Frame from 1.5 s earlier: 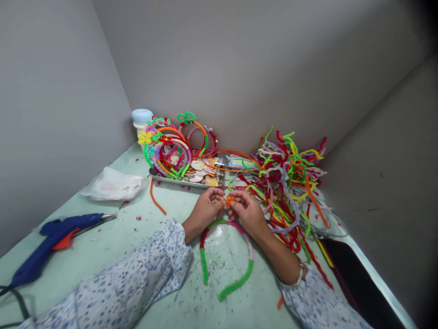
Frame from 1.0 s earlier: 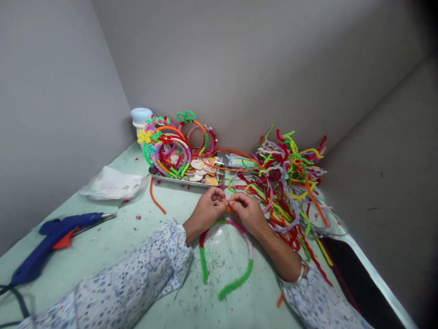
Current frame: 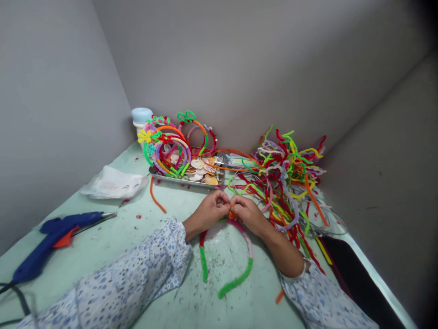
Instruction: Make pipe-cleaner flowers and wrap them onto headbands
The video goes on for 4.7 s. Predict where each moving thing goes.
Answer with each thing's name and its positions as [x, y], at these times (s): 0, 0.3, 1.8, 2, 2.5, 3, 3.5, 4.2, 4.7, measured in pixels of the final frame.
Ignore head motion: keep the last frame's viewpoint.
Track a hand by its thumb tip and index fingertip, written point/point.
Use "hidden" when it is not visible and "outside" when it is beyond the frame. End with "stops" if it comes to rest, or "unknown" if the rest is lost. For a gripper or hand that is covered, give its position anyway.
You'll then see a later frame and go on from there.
orange pipe-cleaner flower: [231, 213] [232, 213] [232, 215] [232, 215] [231, 212] [230, 213] [232, 216] [231, 216] [233, 202]
right hand: [233, 209]/[233, 210] [233, 209]/[233, 210] [234, 210]/[233, 211] [235, 209]/[235, 211] [233, 208]/[231, 208] [232, 209]/[231, 210] [233, 210]/[234, 211] [233, 209]/[234, 212] [236, 200]/[236, 200]

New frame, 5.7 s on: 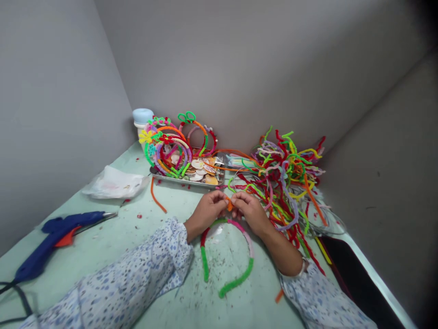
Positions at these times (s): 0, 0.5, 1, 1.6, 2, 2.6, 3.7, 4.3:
orange pipe-cleaner flower: [229, 204] [230, 200] [228, 202] [229, 203] [230, 200] [229, 198] [232, 193] [233, 192]
left hand: [230, 203]/[229, 204] [230, 200]/[229, 201] [227, 204]/[228, 205] [228, 205]/[228, 207] [232, 203]/[232, 203] [230, 201]/[229, 199] [230, 197]/[229, 195] [230, 197]/[230, 192]

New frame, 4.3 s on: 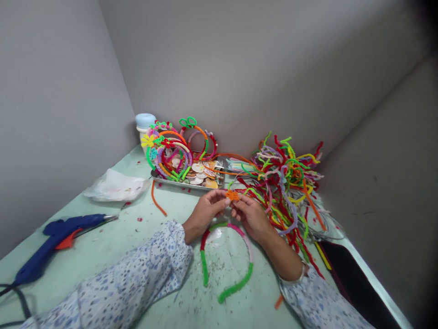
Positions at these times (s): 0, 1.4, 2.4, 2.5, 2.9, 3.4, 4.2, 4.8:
orange pipe-cleaner flower: [233, 196] [229, 203] [229, 201] [226, 198] [225, 197] [228, 201] [229, 205] [231, 198]
left hand: [230, 201]/[229, 196] [233, 205]/[231, 205] [232, 204]/[231, 204] [230, 202]/[228, 201] [226, 204]/[227, 201] [231, 204]/[230, 204] [231, 207]/[230, 207] [233, 204]/[227, 195]

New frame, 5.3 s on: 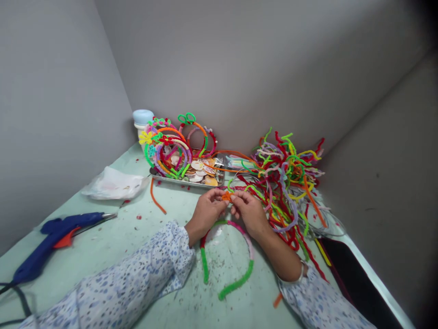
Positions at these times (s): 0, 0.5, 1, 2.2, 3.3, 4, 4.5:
orange pipe-cleaner flower: [227, 196] [226, 198] [227, 199] [227, 200] [228, 202] [231, 207] [232, 211]
left hand: [232, 202]/[226, 195] [228, 204]/[228, 195] [226, 206]/[231, 193] [230, 200]/[227, 202] [227, 197]/[224, 201] [230, 202]/[228, 208] [233, 206]/[230, 212]

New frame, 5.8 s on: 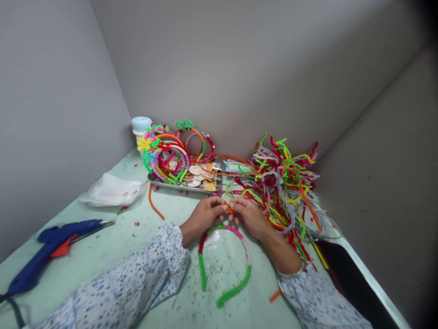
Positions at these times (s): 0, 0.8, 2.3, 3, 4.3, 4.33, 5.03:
orange pipe-cleaner flower: [229, 209] [227, 210] [226, 203] [225, 198] stops
left hand: [230, 207]/[229, 209] [231, 211]/[229, 214] [227, 203]/[225, 208] [227, 199]/[225, 202] stops
right hand: [229, 204]/[229, 208] [229, 206]/[228, 209] [227, 205]/[226, 201] [249, 200]/[243, 201] [271, 204]/[267, 208] [270, 205]/[267, 209] [275, 206]/[274, 211]

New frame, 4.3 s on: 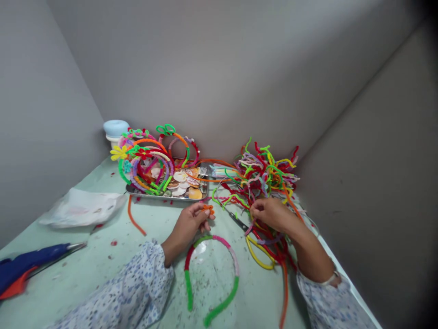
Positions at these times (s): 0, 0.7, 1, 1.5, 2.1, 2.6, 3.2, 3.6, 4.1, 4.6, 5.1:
orange pipe-cleaner flower: [209, 209] [208, 209] [208, 209] [209, 209] [208, 209] [207, 210] [208, 210] [208, 210] [204, 209] [201, 206] [200, 205]
short green pipe-cleaner piece: hidden hidden hidden [220, 220] [217, 219] [217, 219] [217, 221] [217, 220] [218, 217] [216, 212] [215, 211]
left hand: [212, 210]/[210, 212] [212, 212]/[210, 211] [213, 215]/[210, 207] [216, 217]/[212, 210] [216, 219]/[211, 208] [216, 218]/[210, 208] [216, 218]/[211, 208] [217, 216]/[211, 210] [214, 214]/[208, 208] [212, 211]/[206, 205] [210, 210]/[204, 206]
right hand: [255, 211]/[252, 214] [260, 212]/[259, 217] [246, 215]/[244, 217] [228, 222]/[223, 221] [223, 223]/[221, 228] [222, 225]/[219, 229] [221, 223]/[219, 227] [222, 223]/[220, 227] [252, 228]/[247, 223] [254, 235]/[247, 229] [248, 230]/[245, 225]

